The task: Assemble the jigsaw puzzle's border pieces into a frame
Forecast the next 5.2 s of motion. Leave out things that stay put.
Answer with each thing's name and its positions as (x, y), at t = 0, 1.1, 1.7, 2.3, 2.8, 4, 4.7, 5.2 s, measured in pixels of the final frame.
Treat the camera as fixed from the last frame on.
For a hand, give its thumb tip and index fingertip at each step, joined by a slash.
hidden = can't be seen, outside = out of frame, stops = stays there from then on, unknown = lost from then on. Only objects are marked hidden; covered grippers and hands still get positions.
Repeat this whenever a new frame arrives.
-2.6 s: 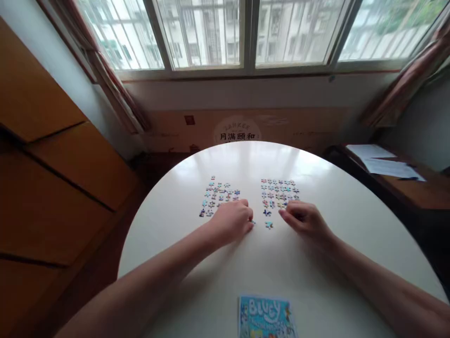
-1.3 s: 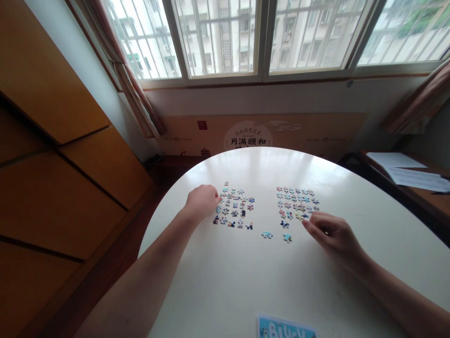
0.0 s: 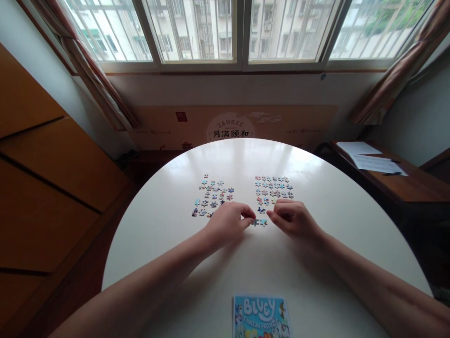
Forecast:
light blue puzzle edge piece: (255, 222) (184, 177) (195, 194) stops
sky blue puzzle edge piece: (198, 202) (198, 202) (198, 202) (195, 205) (192, 201) (261, 221) (262, 221) (257, 221)
left hand: (252, 221)/(257, 224) (182, 178)/(186, 175) (196, 195)/(196, 193) (196, 204)/(190, 206) (187, 204)/(188, 203) (255, 218)/(259, 221) (259, 222)/(260, 227) (247, 209)/(250, 213)
right hand: (269, 212)/(290, 223) (274, 214)/(282, 218) (273, 215)/(281, 221) (273, 216)/(281, 222) (273, 215)/(281, 220) (270, 223)/(265, 227) stops

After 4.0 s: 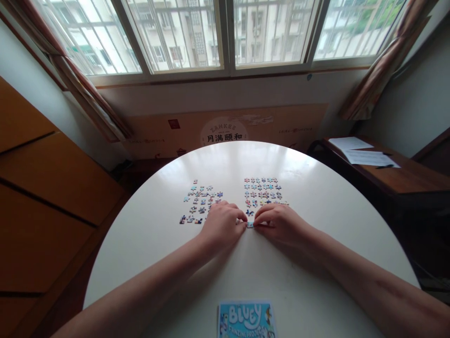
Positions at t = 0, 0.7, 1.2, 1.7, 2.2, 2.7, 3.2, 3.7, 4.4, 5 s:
light blue puzzle edge piece: (234, 227) (234, 227) (234, 227) (234, 227) (235, 226) (235, 227) (232, 220) stops
left hand: (243, 223)/(248, 225) (247, 226)/(248, 231) (234, 214)/(238, 217) (232, 219)/(232, 220) (232, 227)/(229, 231) (231, 226)/(232, 230) (227, 219)/(228, 224) (193, 185)/(194, 189) (186, 183)/(186, 194) (166, 193)/(168, 188)
right hand: (258, 226)/(253, 231) (257, 226)/(253, 230) (257, 227)/(253, 230) (256, 229)/(251, 231) (256, 230)/(251, 231) (261, 217)/(256, 220) (259, 221)/(254, 224) (262, 218)/(258, 221) (265, 210)/(261, 210) (270, 201)/(268, 201)

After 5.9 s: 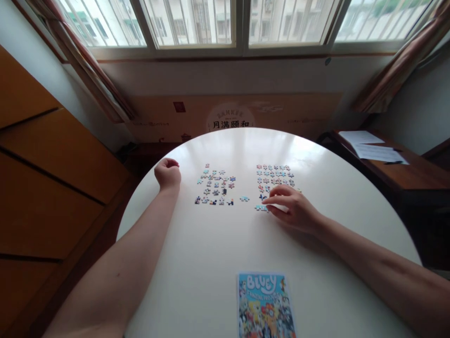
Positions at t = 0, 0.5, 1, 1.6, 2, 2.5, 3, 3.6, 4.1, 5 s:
left hand: (176, 171)/(178, 165) (178, 171)/(181, 166) (178, 170)/(180, 165) (181, 167)/(189, 168) (183, 164)/(193, 165) (192, 167)/(197, 168) (191, 173)/(203, 170) (194, 173)/(205, 171) (196, 172)/(204, 171) (191, 171)/(201, 169)
right hand: (270, 205)/(263, 206) (277, 193)/(273, 187) (281, 178)/(280, 166) (285, 185)/(279, 184) (290, 187)/(285, 186) (289, 188)/(282, 186) stops

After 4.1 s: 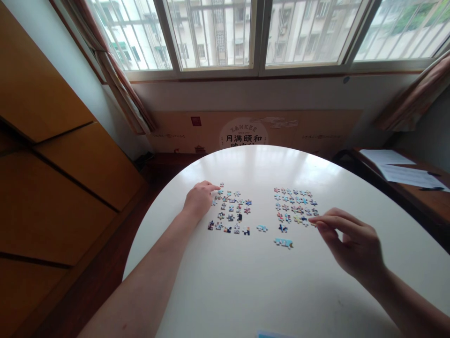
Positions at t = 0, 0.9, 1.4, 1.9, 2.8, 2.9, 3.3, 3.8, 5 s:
light blue puzzle edge piece: (215, 203) (215, 203) (215, 203) (215, 203) (212, 202) (211, 203) (263, 228) (275, 239) (279, 239)
left hand: (212, 192)/(220, 190) (207, 190)/(216, 188) (220, 189)/(224, 188) (202, 184)/(204, 185) (207, 205)/(210, 205) (206, 206)/(208, 206) (256, 230)/(257, 228) (267, 236)/(274, 239) (272, 238)/(277, 242)
right hand: (318, 225)/(312, 225) (317, 225)/(311, 225) (305, 229)/(298, 231) (303, 231)/(297, 234) (303, 232)/(295, 234) (302, 231)/(295, 235) (300, 230)/(293, 232) (290, 244)/(281, 244) (286, 244)/(281, 246)

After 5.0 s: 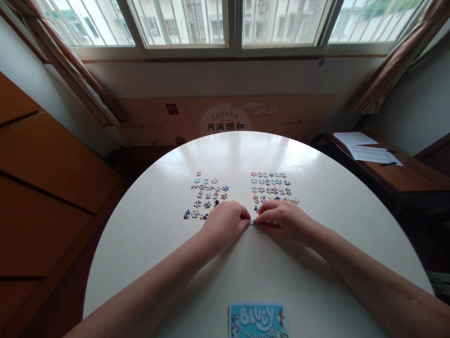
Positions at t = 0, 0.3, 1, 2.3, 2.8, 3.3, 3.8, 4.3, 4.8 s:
left hand: (246, 221)/(251, 224) (246, 215)/(250, 219) (247, 218)/(249, 220) (237, 220)/(241, 221) (238, 220)/(242, 222) (242, 218)/(244, 221) (242, 218)/(243, 221) (241, 219)/(244, 221) (236, 208)/(238, 211)
right hand: (260, 225)/(255, 227) (260, 224)/(254, 227) (261, 224)/(256, 226) (260, 226)/(254, 227) (259, 226)/(254, 228) (259, 227)/(253, 228) (258, 227)/(254, 227) (259, 226)/(253, 227) (273, 219)/(266, 222)

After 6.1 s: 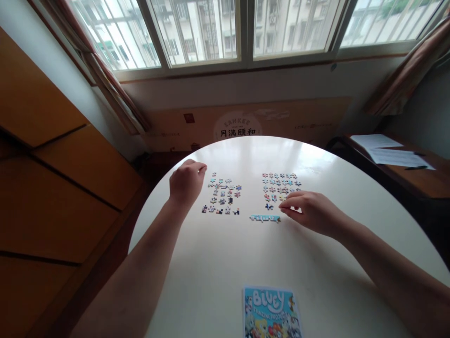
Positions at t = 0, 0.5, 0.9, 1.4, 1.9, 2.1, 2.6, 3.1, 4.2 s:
turquoise puzzle edge piece: (213, 180) (210, 180) (200, 179) (200, 181) (237, 201) (246, 215) (249, 216) stops
left hand: (204, 168)/(206, 170) (204, 180)/(212, 180) (198, 180)/(200, 177) (198, 182)/(199, 182) (236, 203)/(237, 201) (242, 215)/(247, 215) (245, 217)/(250, 218) (248, 217)/(249, 215) (244, 217)/(248, 217)
right hand: (284, 210)/(281, 214) (283, 206)/(279, 211) (283, 206)/(279, 211) (283, 207)/(279, 211) (280, 211)/(277, 215) (276, 216)/(271, 220) (267, 221)/(261, 222) stops

